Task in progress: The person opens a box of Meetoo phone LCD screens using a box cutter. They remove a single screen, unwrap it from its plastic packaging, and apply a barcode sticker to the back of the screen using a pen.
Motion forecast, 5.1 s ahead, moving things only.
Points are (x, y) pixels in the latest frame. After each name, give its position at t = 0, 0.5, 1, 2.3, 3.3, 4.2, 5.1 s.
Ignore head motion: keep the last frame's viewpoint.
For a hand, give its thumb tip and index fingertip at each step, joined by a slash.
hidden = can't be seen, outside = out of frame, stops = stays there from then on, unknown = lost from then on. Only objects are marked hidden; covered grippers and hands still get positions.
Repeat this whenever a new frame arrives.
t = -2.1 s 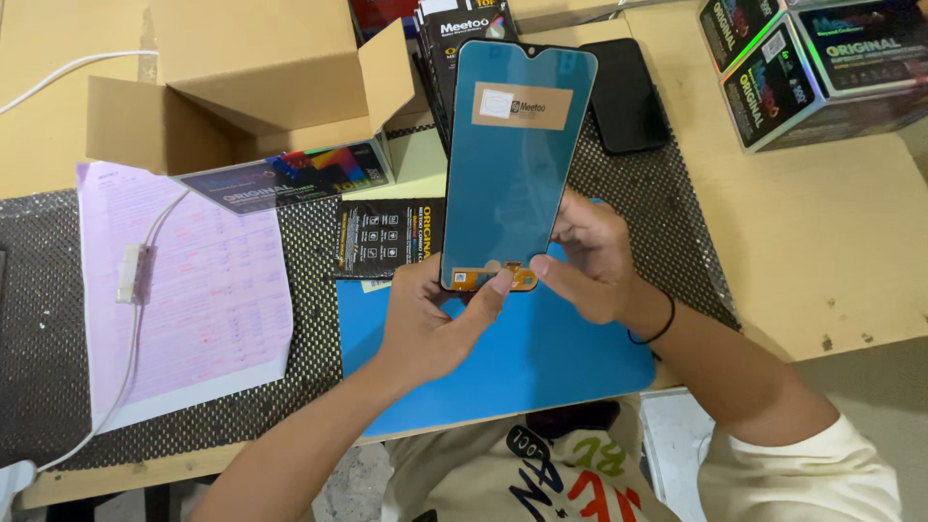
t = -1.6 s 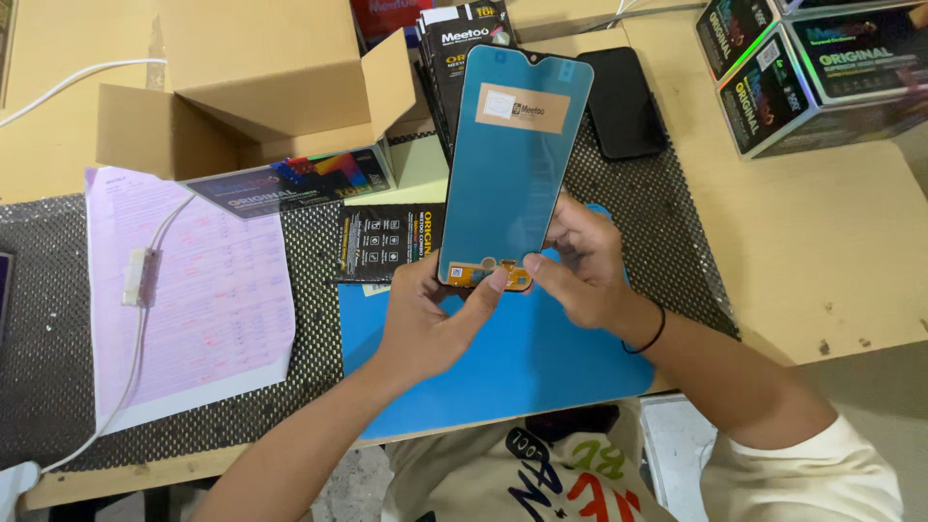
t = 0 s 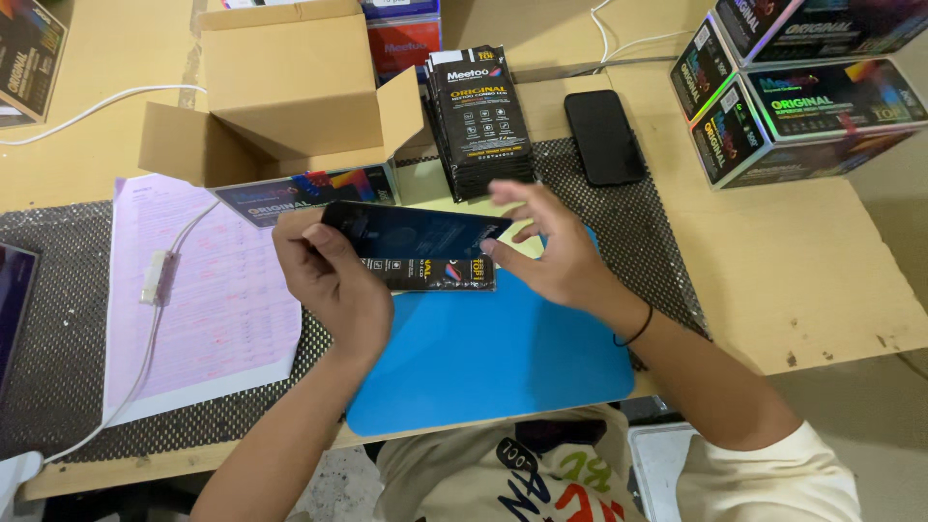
phone LCD screen with blue backing: (416, 232) (476, 187) (507, 197) (500, 197) (494, 227) (435, 138) (454, 152)
clear printed protective film: (416, 232) (476, 187) (507, 197) (500, 197) (489, 225) (515, 224) (483, 248)
left hand: (309, 240)/(339, 231) (429, 225)/(425, 215) (479, 270)/(474, 241) (502, 273)/(495, 247) (474, 266)/(481, 251) (438, 245)/(419, 188) (426, 251)/(419, 192)
right hand: (489, 254)/(498, 194) (570, 165)/(556, 170) (588, 144)/(572, 167) (558, 167)/(569, 167) (549, 206)/(547, 186) (587, 178)/(602, 180) (567, 223)/(570, 231)

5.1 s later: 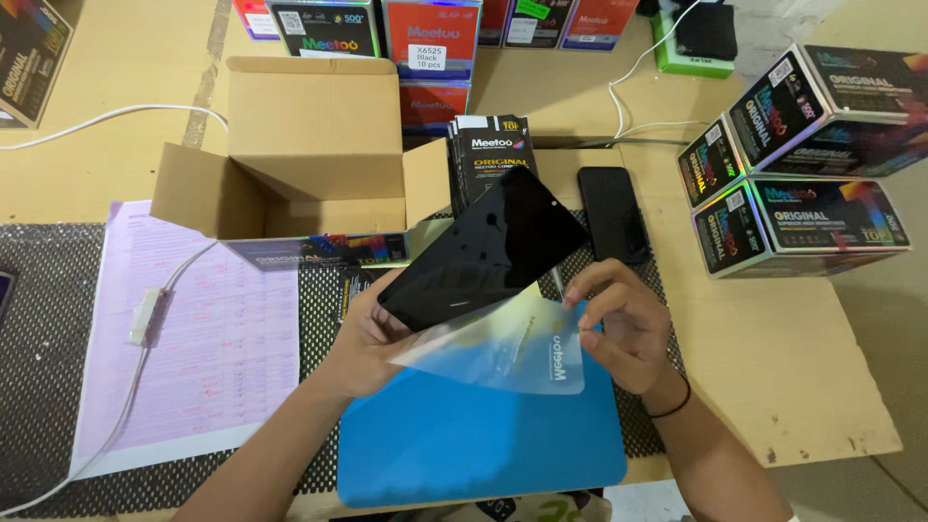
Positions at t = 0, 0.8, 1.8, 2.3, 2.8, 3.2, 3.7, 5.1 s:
phone LCD screen with blue backing: (483, 251) (470, 237) (503, 329) (500, 324) (499, 319) (506, 291) (485, 261) (524, 319)
clear printed protective film: (500, 345) (487, 343) (509, 318) (498, 313) (496, 319) (512, 297) (485, 261) (524, 319)
left hand: (445, 346)/(445, 288) (460, 340)/(469, 264) (449, 335)/(480, 325) (430, 300)/(462, 320) (427, 302)/(463, 304) (438, 301)/(428, 335) (420, 293)/(453, 274) (433, 313)/(479, 305)
right hand: (586, 333)/(588, 341) (576, 343)/(584, 350) (587, 278)/(587, 287) (591, 288)/(589, 296) (585, 303)/(587, 307) (595, 290)/(593, 293) (614, 244)/(613, 245) (564, 313)/(563, 294)

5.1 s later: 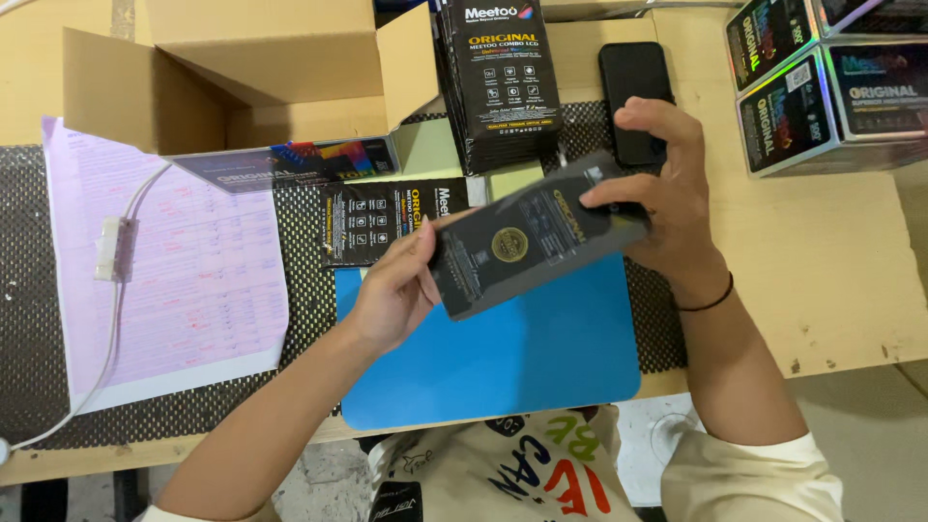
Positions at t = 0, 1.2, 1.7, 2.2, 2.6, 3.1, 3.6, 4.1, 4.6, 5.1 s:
phone LCD screen with blue backing: (536, 236) (509, 198) (532, 205) (529, 184) (528, 187) (521, 186) (537, 186) (509, 198) (512, 200) (480, 210)
left hand: (429, 233)/(483, 221) (507, 321)/(507, 244) (503, 322)/(516, 254) (501, 311)/(526, 302) (494, 308)/(525, 304) (514, 314)/(513, 301) (499, 314)/(520, 319) (510, 318)/(477, 343) (508, 311)/(460, 340) (477, 280)/(474, 231)
right hand: (585, 228)/(584, 204) (529, 270)/(512, 233) (537, 280)/(548, 282) (546, 248)/(537, 228) (544, 245)/(537, 230) (527, 253)/(529, 250) (547, 252)/(543, 233) (532, 275)/(527, 269) (525, 283)/(525, 282) (515, 287)/(507, 280)

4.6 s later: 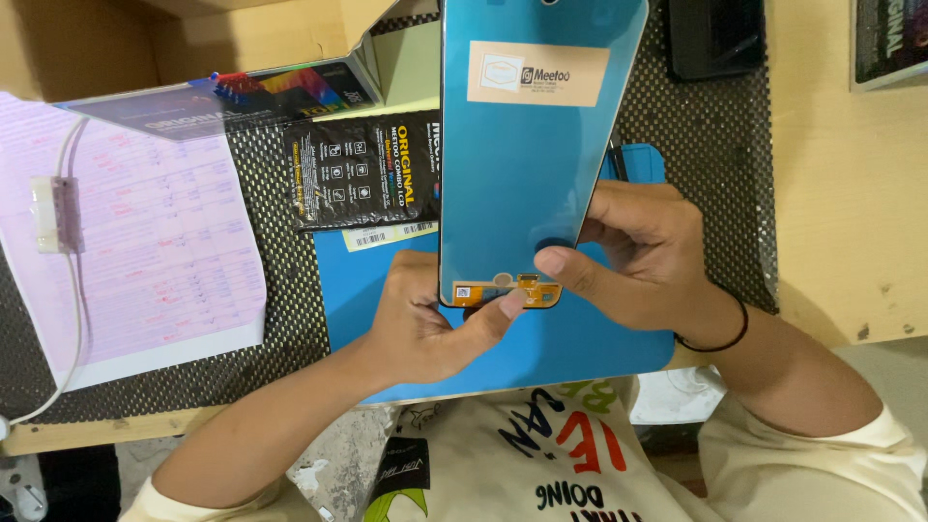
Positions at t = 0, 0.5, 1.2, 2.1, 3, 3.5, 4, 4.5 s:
phone LCD screen with blue backing: (528, 148) (483, 164) (365, 103) (350, 100) (302, 92) (307, 107) (308, 114) (396, 118)
black Meetoo packaging sleeve: (380, 173) (380, 173) (380, 173) (443, 220) (431, 298) (459, 293) (467, 325) (467, 325)
left hand: (521, 305)/(460, 336) (479, 264)/(476, 191) (428, 219)/(350, 121) (415, 205)/(314, 113) (359, 174)/(276, 92) (365, 196)/(299, 106) (362, 203)/(319, 131) (454, 252)/(383, 117)
right hand: (544, 265)/(545, 257) (531, 272)/(521, 254) (529, 219)/(500, 194) (538, 251)/(518, 184) (466, 212)/(468, 200) (476, 176)/(478, 173) (477, 214)/(456, 194) (565, 160)/(571, 86)

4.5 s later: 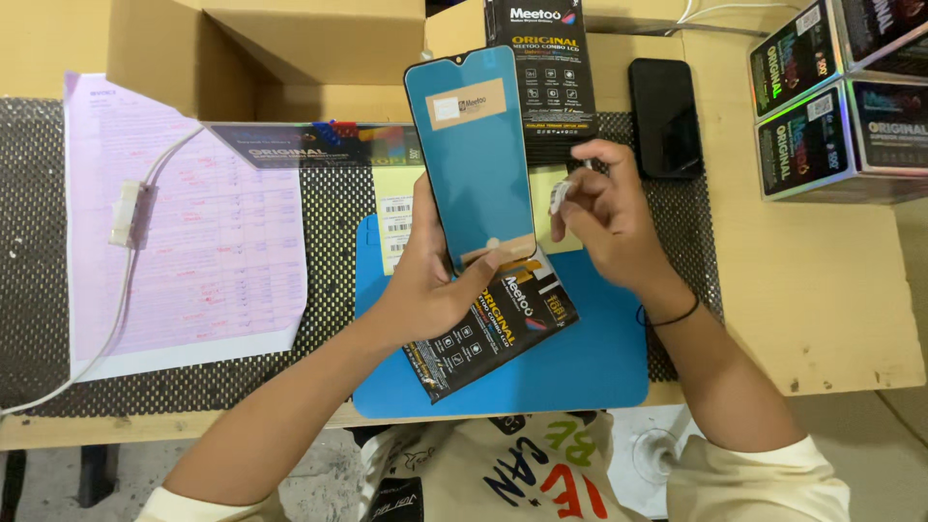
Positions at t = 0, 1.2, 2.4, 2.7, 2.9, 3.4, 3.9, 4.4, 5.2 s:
phone LCD screen with blue backing: (474, 160) (510, 197) (528, 224) (532, 242) (536, 245) (536, 245) (531, 241) (522, 219) (516, 213)
white barcode sticker: (560, 196) (574, 221) (540, 279) (535, 287) (532, 291) (528, 294) (521, 293) (519, 274) (539, 265)
left hand: (497, 259)/(466, 158) (495, 236)/(502, 197) (495, 237)/(523, 207) (498, 260)/(529, 237) (504, 263)/(532, 242) (500, 268)/(529, 252) (495, 259)/(523, 245) (492, 231)/(518, 203) (481, 224)/(506, 193)
right hand: (568, 216)/(577, 165) (561, 226)/(570, 218) (552, 267)/(533, 278) (528, 308)/(544, 299) (521, 311)/(542, 298) (510, 310)/(519, 285) (517, 308)/(514, 275) (529, 280)/(568, 225) (521, 276)/(542, 274)

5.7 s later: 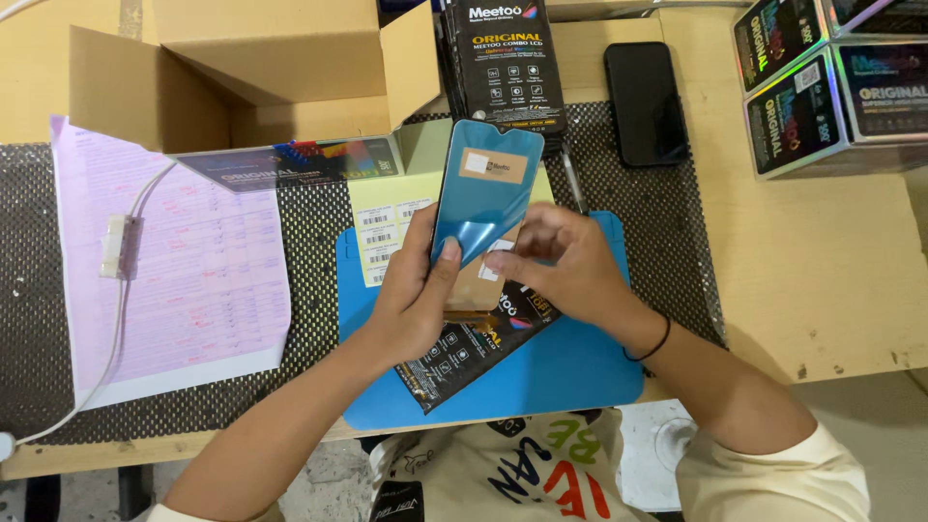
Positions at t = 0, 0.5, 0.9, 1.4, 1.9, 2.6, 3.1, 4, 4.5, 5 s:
phone LCD screen with blue backing: (483, 218) (484, 223) (467, 212) (493, 240) (479, 246) (480, 239) stops
black and clear pen: (573, 186) (573, 186) (573, 186) (679, 166) (586, 234) (574, 228) stops
left hand: (445, 249)/(472, 211) (452, 245)/(478, 202) (437, 239)/(457, 194) (463, 246)/(493, 218) (460, 254)/(479, 235) stops
right hand: (490, 273)/(509, 245) (475, 288)/(487, 262) (543, 244)/(578, 240) (605, 208)/(635, 204) (508, 267)/(527, 262) (510, 243)/(535, 264) (505, 242)/(533, 261) (506, 236)/(534, 261) (509, 239)/(536, 259) (513, 237)/(540, 257)

